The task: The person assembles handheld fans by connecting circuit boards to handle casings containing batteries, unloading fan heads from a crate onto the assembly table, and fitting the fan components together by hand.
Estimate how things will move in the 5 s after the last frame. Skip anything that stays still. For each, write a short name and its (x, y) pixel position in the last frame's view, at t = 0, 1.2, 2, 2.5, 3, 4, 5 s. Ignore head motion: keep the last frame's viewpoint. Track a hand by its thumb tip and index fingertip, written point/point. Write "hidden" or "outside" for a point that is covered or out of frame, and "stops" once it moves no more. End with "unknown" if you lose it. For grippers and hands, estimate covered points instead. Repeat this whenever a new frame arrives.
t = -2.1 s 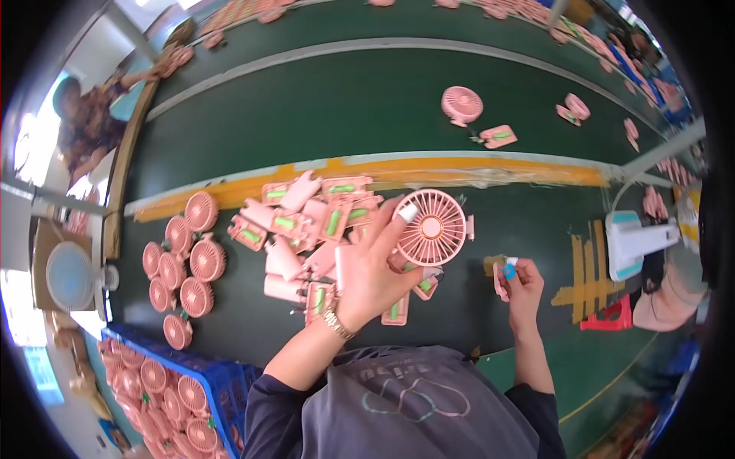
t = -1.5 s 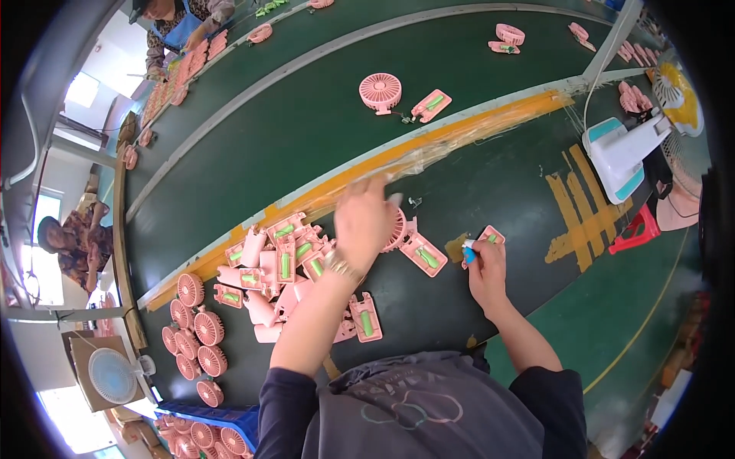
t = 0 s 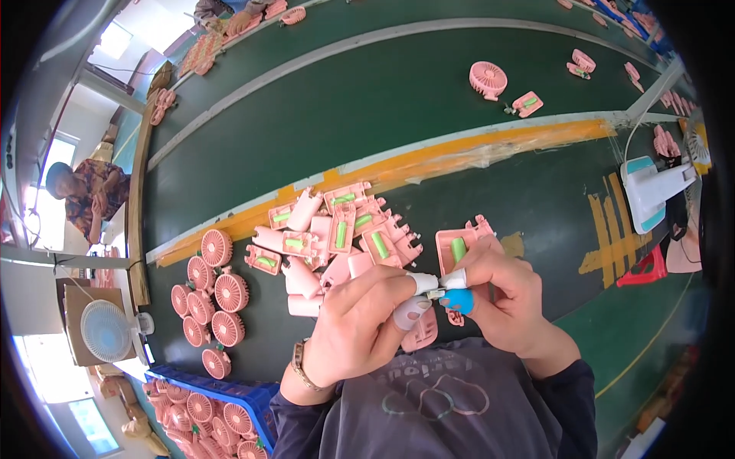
pink round fan head with circuit board: (418, 326) (402, 184) (494, 71) (497, 72) (468, 60) (515, 74) (515, 74)
pink handle casing with battery: (463, 247) (421, 141) (555, 99) stops
pink round fan head with circuit board: (216, 247) (216, 247) (218, 246) (215, 251) (214, 251) (464, 270) (470, 293)
pink handle casing with battery: (453, 261) (453, 261) (474, 241) (475, 253) (475, 253) (502, 242) (517, 245)
left hand: (411, 299)/(414, 284) (386, 228)/(380, 197) (236, 254)/(205, 244) (239, 259)/(202, 249) (236, 257)/(203, 249) (444, 277)/(477, 267) (481, 269)/(481, 246)
right hand: (446, 296)/(457, 289) (412, 120)/(411, 122) (469, 260)/(484, 229) (493, 79)/(514, 84) (460, 94)/(458, 70) (513, 258)/(519, 237) (517, 261)/(516, 248)

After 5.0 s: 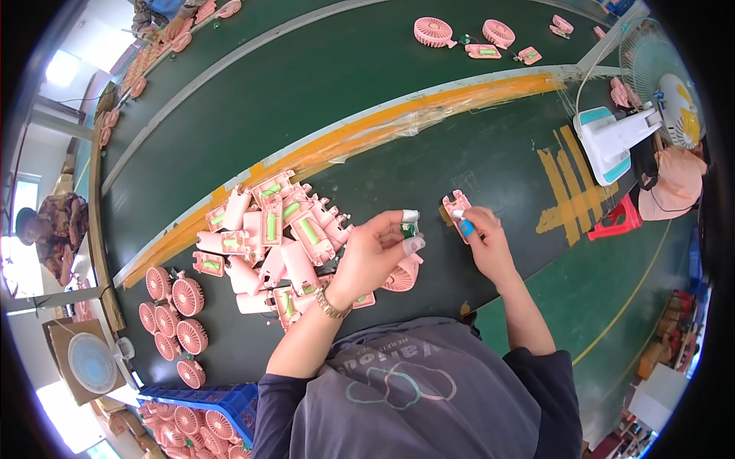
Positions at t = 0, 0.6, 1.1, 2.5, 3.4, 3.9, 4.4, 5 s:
pink round fan head with circuit board: (400, 271) (339, 279) (318, 286) (327, 78) (385, 18) stops
pink handle casing with battery: (459, 212) (420, 278) (410, 262) (364, 57) (405, 50) stops
pink round fan head with circuit board: (187, 296) (187, 296) (187, 296) (187, 296) (214, 315) (193, 327) (197, 320) (252, 282)
pink handle casing with battery: (208, 263) (208, 263) (208, 263) (208, 263) (207, 268) (213, 279) (224, 298) (310, 326)
left hand: (416, 243)/(414, 219) (377, 280)/(373, 258) (363, 297)/(359, 285) (205, 294)/(198, 288) (199, 293)/(183, 284) (179, 319)/(174, 312) (210, 330)/(192, 319) (273, 320)/(263, 308)
right hand: (463, 229)/(460, 216) (424, 275)/(423, 270) (398, 285)/(399, 281) (362, 35)/(358, 37) (221, 260)/(208, 254) (220, 272)/(211, 269) (236, 297)/(233, 291) (296, 316)/(302, 304)

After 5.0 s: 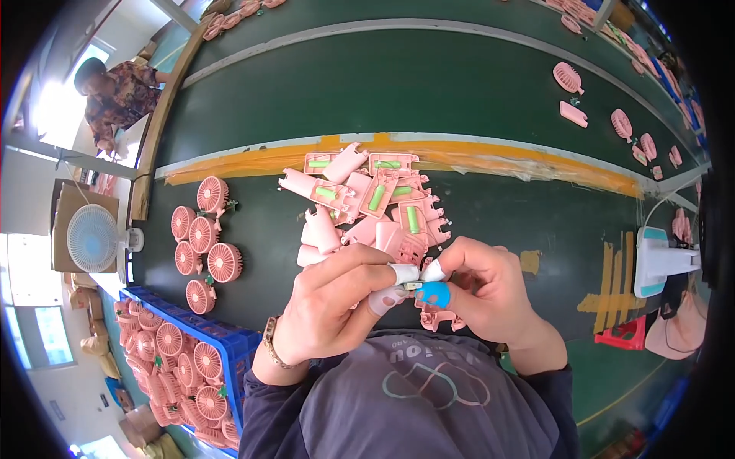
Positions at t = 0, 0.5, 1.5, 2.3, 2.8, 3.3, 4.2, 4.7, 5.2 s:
pink round fan head with circuit board: (396, 243) (386, 245) (388, 248) (470, 82) (495, 80) stops
pink handle casing with battery: (442, 308) (434, 309) (456, 299) (496, 84) (506, 107) stops
pink round fan head with circuit board: (211, 194) (211, 194) (211, 194) (211, 194) (241, 207) (305, 222) (422, 177) (457, 302) (446, 280)
pink handle casing with battery: (401, 293) (401, 293) (401, 293) (401, 293) (401, 293) (460, 276) (490, 281) (497, 288) (497, 292)
left hand: (395, 289)/(399, 273) (364, 291)/(365, 280) (327, 291)/(318, 282) (229, 213)/(232, 201) (231, 199)/(222, 192) (269, 193)/(267, 168) (380, 120)/(397, 105) (453, 281)/(468, 258) (437, 273)/(456, 257)
right hand: (424, 294)/(433, 284) (399, 288)/(405, 284) (357, 280)/(364, 276) (458, 61)/(457, 65) (442, 266)/(449, 239) (472, 301)/(469, 281) (500, 273)/(500, 266) (498, 283)/(497, 268) (473, 275)/(470, 262)

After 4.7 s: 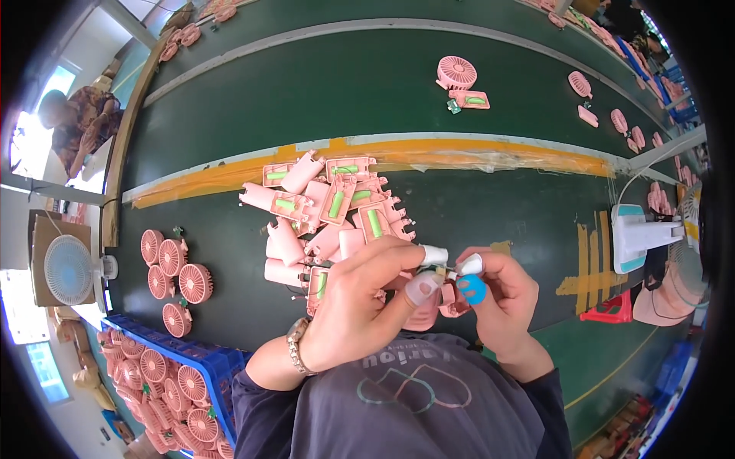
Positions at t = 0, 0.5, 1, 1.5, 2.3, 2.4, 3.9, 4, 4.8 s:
pink round fan head with circuit board: (420, 308) (399, 283) (391, 268) (409, 253) (399, 256) (399, 256) (400, 239) (433, 168) (446, 63)
pink handle casing with battery: (455, 295) (428, 292) (451, 260) (442, 313) (440, 320) (440, 319) (469, 223) (497, 155) (467, 101)
pink round fan head with circuit board: (195, 282) (195, 282) (195, 282) (195, 282) (195, 282) (195, 282) (195, 282) (195, 282) (245, 287)
left hand: (417, 284)/(429, 260) (400, 277)/(417, 260) (396, 278)/(412, 260) (401, 275)/(400, 258) (412, 298)/(411, 274) (413, 301)/(412, 275) (315, 242)/(310, 223) (232, 238)/(220, 226) (244, 255)/(235, 250)
right hand: (464, 282)/(463, 267) (438, 275)/(434, 262) (434, 277)/(436, 264) (442, 290)/(438, 288) (448, 285)/(440, 284) (448, 286)/(440, 286) (445, 182)/(445, 189) (479, 113)/(472, 121) (355, 167)/(356, 149)

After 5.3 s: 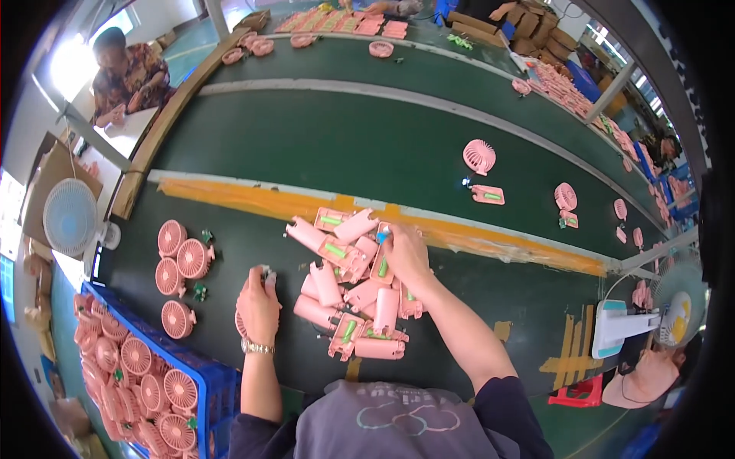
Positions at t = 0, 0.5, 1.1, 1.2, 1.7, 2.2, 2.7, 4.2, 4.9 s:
pink round fan head with circuit board: (249, 316) (284, 292) (418, 350) (421, 350) (429, 342) (421, 356) (417, 359) (483, 185) (483, 185)
pink handle casing with battery: (384, 264) (401, 256) (460, 353) (467, 357) (475, 336) (461, 353) (477, 332) (498, 219) (498, 219)
pink round fan head with circuit board: (193, 258) (193, 258) (193, 258) (193, 258) (193, 258) (193, 258) (193, 258) (214, 261) (425, 330)
pink handle casing with battery: (410, 298) (410, 298) (410, 298) (410, 298) (410, 298) (410, 298) (410, 298) (410, 298) (443, 331)
left hand: (269, 280)/(264, 273) (265, 281)/(263, 271) (428, 341)/(434, 325) (439, 345)/(444, 331) (430, 344)/(456, 332) (426, 347)/(436, 328) (433, 350)/(442, 338) (227, 244)/(222, 237) (404, 346)/(413, 323)
right hand: (388, 237)/(391, 232) (415, 254)/(412, 242) (461, 342)/(459, 340) (465, 352)/(465, 346) (467, 346)/(469, 343) (458, 353)/(459, 349) (464, 346)/(474, 345) (432, 309)/(442, 288) (449, 350)/(449, 345)

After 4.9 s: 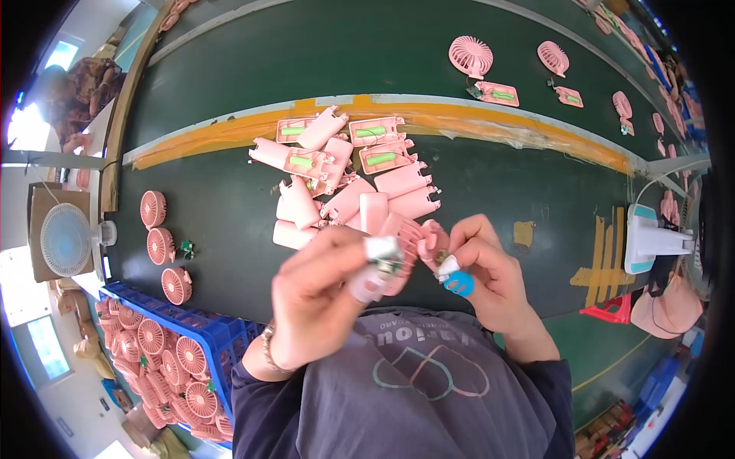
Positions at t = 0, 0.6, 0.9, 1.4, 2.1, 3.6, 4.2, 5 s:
pink round fan head with circuit board: (397, 250) (405, 241) (396, 257) (384, 261) (418, 190) (521, 60) stops
pink handle casing with battery: (435, 247) (442, 258) (427, 250) (458, 237) (490, 155) (501, 69) stops
pink round fan head with circuit board: (153, 209) (153, 209) (153, 209) (153, 209) (153, 209) (232, 226) (376, 248) (422, 278)
pink handle casing with battery: (307, 163) (307, 163) (307, 163) (307, 163) hidden (477, 221) (474, 240) (458, 303)
left hand: (375, 274)/(379, 242) (402, 281)/(426, 274) (406, 290)/(422, 264) (403, 285)/(401, 271) (292, 177)/(289, 156) (212, 198)/(205, 193) (369, 237)/(370, 212) (400, 280)/(415, 266)
right hand: (444, 272)/(446, 265) (441, 287)/(446, 273) (442, 288)/(450, 278) (447, 284)/(450, 276) (479, 144)/(473, 137) (479, 217)/(475, 209) (496, 227)/(493, 228) (452, 283)/(459, 277)

